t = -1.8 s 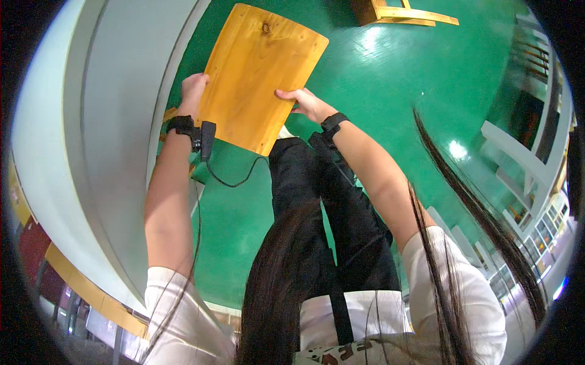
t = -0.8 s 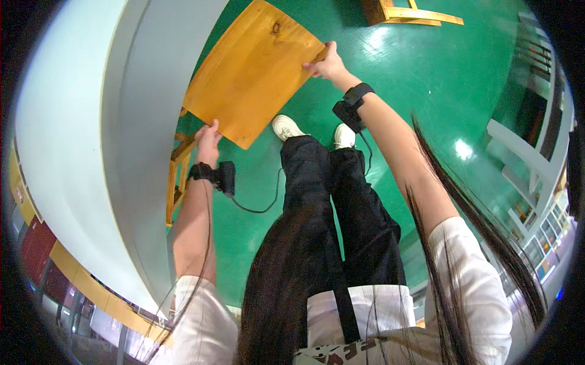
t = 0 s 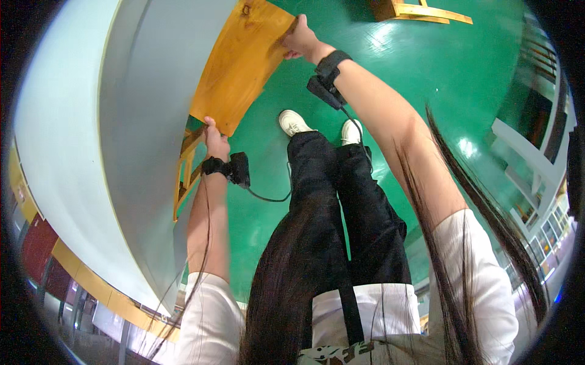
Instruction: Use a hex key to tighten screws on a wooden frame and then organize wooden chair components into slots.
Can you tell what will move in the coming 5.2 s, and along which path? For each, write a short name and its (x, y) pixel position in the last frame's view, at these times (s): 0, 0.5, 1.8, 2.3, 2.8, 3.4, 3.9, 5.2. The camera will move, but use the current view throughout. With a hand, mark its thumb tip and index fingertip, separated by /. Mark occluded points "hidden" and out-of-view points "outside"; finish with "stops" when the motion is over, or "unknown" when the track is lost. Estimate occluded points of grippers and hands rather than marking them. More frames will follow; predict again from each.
wooden stool: (239, 66) (234, 73) (267, 63) (234, 53) (226, 57) (224, 62) (238, 59) (223, 33)
left hand: (205, 116)/(214, 118) (208, 115)/(219, 113) (264, 121)/(271, 122) (231, 108)/(245, 110) (208, 116)/(217, 121) (197, 116)/(199, 121) (199, 107)/(201, 104) (217, 152)/(213, 148)
right hand: (276, 38)/(293, 25) (231, 2)/outside (296, 6)/outside (270, 2)/outside (255, 22)/(268, 1) (244, 38)/(268, 13) (239, 10)/outside (402, 158)/(402, 157)

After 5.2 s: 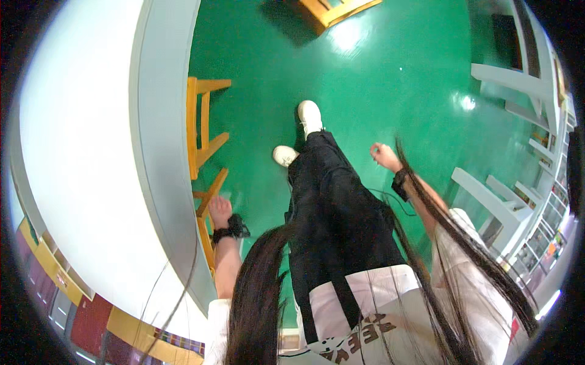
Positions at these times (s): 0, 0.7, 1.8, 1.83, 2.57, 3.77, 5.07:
wooden stool: (331, 11) (331, 11) (331, 11) (331, 11) (315, 9) outside (251, 10)
left hand: (221, 205)/(217, 203) (210, 179)/(217, 184) (219, 78)/(226, 78) (223, 80)/(230, 80) (262, 145)/(265, 147) (263, 39)/(266, 51) (209, 28)/(204, 30)
right hand: (367, 151)/(368, 150) (413, 215)/(412, 215) (413, 32)/(413, 35) (398, 19)/(398, 21) (283, 16)/(295, 2) outside outside

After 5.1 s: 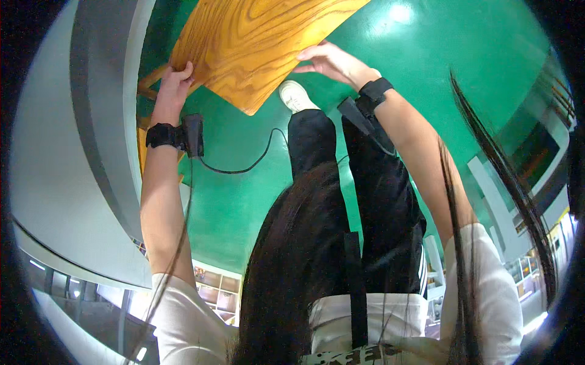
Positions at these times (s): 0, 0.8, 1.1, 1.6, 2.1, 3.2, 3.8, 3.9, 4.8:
wooden stool: (256, 41) (236, 40) (235, 35) (217, 33) (200, 31) (200, 23) (210, 22) (202, 25) (194, 31)
left hand: (190, 63)/(187, 56) (177, 82)/(182, 81) (204, 96)/(202, 98) (168, 88)/(168, 87) (157, 103)/(158, 107) (183, 75)/(187, 81) (201, 74)/(206, 76) (191, 79)/(191, 79) (170, 81)/(171, 85)
right hand: (300, 54)/(289, 38) (318, 17)/outside (315, 20)/(326, 1) (288, 31)/(306, 9) (253, 20)/outside outside outside outside outside

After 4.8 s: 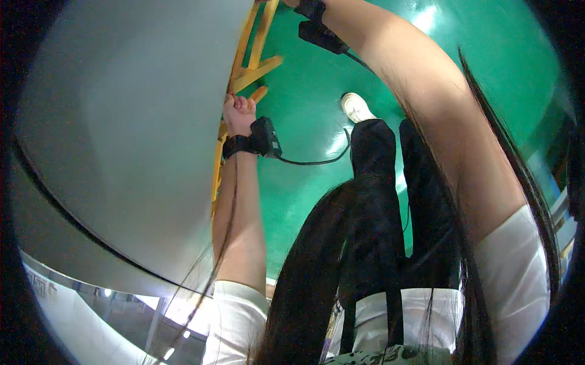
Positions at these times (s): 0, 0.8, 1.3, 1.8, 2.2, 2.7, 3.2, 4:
wooden stool: (247, 47) (234, 45) (236, 39) (236, 39) (236, 39) (236, 39) (236, 39) hidden
left hand: (229, 93)/(230, 97) (218, 91)/(219, 91) (228, 125)/(235, 124) (234, 160)/(240, 158) (249, 187)/(253, 181) (299, 104)/(303, 103) unknown
right hand: outside (298, 21)/(303, 15) (444, 74)/(442, 70) (517, 202)/(516, 198) (511, 224)/(509, 221) (553, 142)/(550, 137) unknown

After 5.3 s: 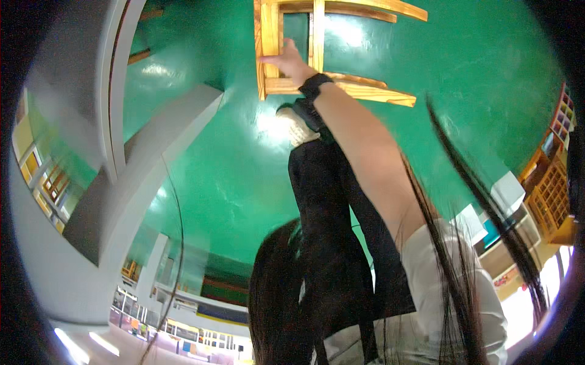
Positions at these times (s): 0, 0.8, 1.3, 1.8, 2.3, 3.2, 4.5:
wooden stool: (294, 46) (308, 66) (314, 50) (303, 48) (287, 46) (282, 57) (283, 62)
left hand: (278, 277)/(280, 275) (266, 254)/(268, 249) (263, 129)/(266, 128) (263, 119)/(265, 114) (204, 87)/(201, 91) (198, 72)/(197, 78) (232, 109)/(225, 110)
right hand: (258, 60)/(283, 42) (277, 69)/(299, 69) (352, 36)/(347, 38) (360, 39)/(354, 42) (339, 65)/(327, 63) (333, 88)/(325, 89) (345, 85)/(388, 62)

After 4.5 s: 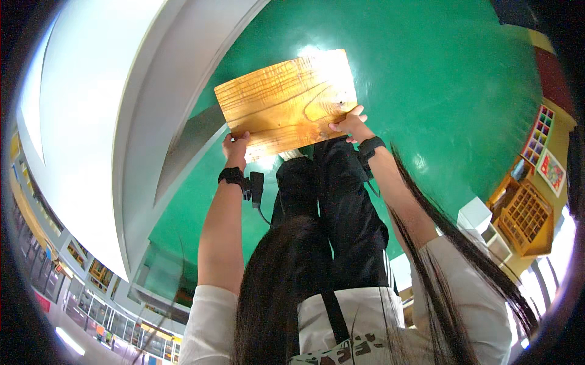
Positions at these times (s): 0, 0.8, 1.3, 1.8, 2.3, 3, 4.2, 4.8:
wooden stool: (289, 104) (290, 111) (286, 108) (283, 90) (265, 76) (271, 67) (245, 67) (247, 69)
left hand: (246, 131)/(240, 131) (248, 137)/(241, 139) (246, 139)/(235, 147) (251, 132)/(251, 144) (256, 116)/(267, 123) (284, 115)/(285, 117) (203, 119)/(205, 121) (199, 116)/(203, 117)
right hand: (328, 124)/(361, 109) (329, 133)/(354, 119) (327, 132)/(352, 117) (327, 97)/(347, 75) (304, 48)/(307, 19) (314, 27)/(317, 21) (265, 66)/(293, 55) (274, 62)/(285, 48)

